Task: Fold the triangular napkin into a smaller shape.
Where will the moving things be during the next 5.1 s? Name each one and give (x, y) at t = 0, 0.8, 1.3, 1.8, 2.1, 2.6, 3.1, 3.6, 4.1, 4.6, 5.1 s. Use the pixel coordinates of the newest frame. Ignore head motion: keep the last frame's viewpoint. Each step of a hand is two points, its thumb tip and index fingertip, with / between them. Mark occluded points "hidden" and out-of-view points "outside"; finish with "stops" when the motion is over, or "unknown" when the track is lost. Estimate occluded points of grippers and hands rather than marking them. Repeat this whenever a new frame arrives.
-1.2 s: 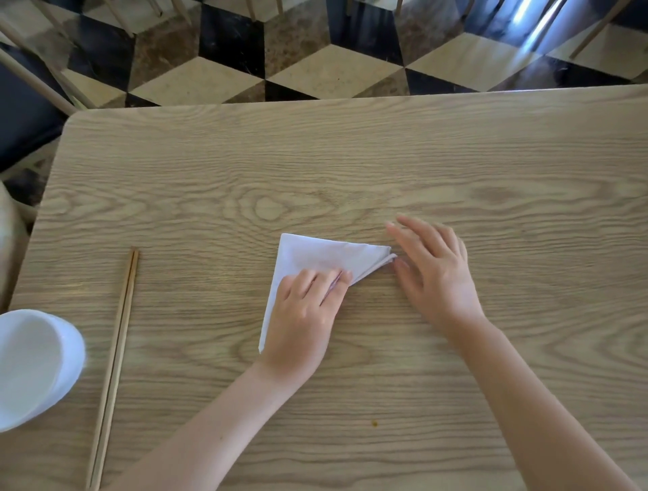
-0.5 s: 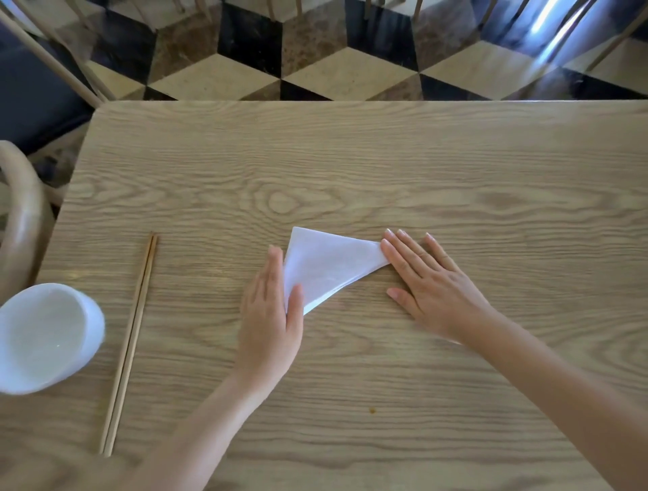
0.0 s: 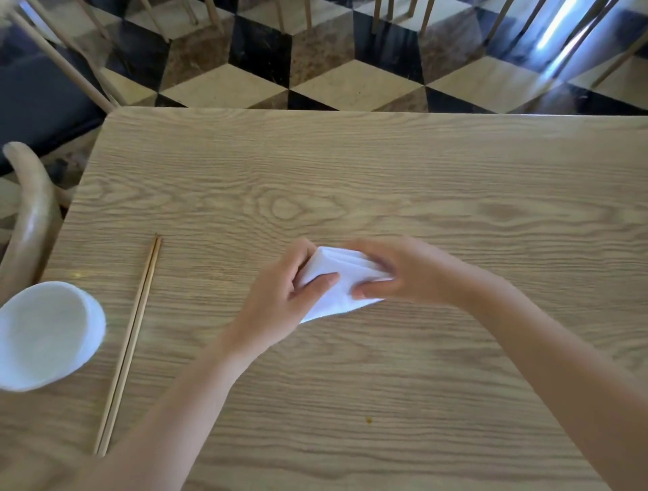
white cloth napkin: (338, 281) (315, 286) (295, 294) (311, 291) (316, 290) (302, 278) (227, 297) (203, 322) (215, 324) (231, 323) (226, 332)
left hand: (334, 274)/(315, 275) (274, 289)/(261, 311) (280, 291)/(270, 262) (274, 294)/(266, 262) (294, 280)/(277, 241) (271, 253)/(273, 236) (241, 328)/(244, 343) (203, 384)/(186, 364) (196, 399)/(185, 393) (194, 400)/(182, 403) (213, 408)/(194, 410)
right hand: (352, 294)/(338, 266) (387, 279)/(418, 285) (293, 280)/(291, 242) (373, 293)/(368, 257) (374, 292)/(372, 273) (353, 291)/(366, 302) (251, 401)/(238, 365) (236, 305)/(213, 274) (255, 296)/(252, 283) (300, 278)/(292, 282) (198, 261)/(199, 264)

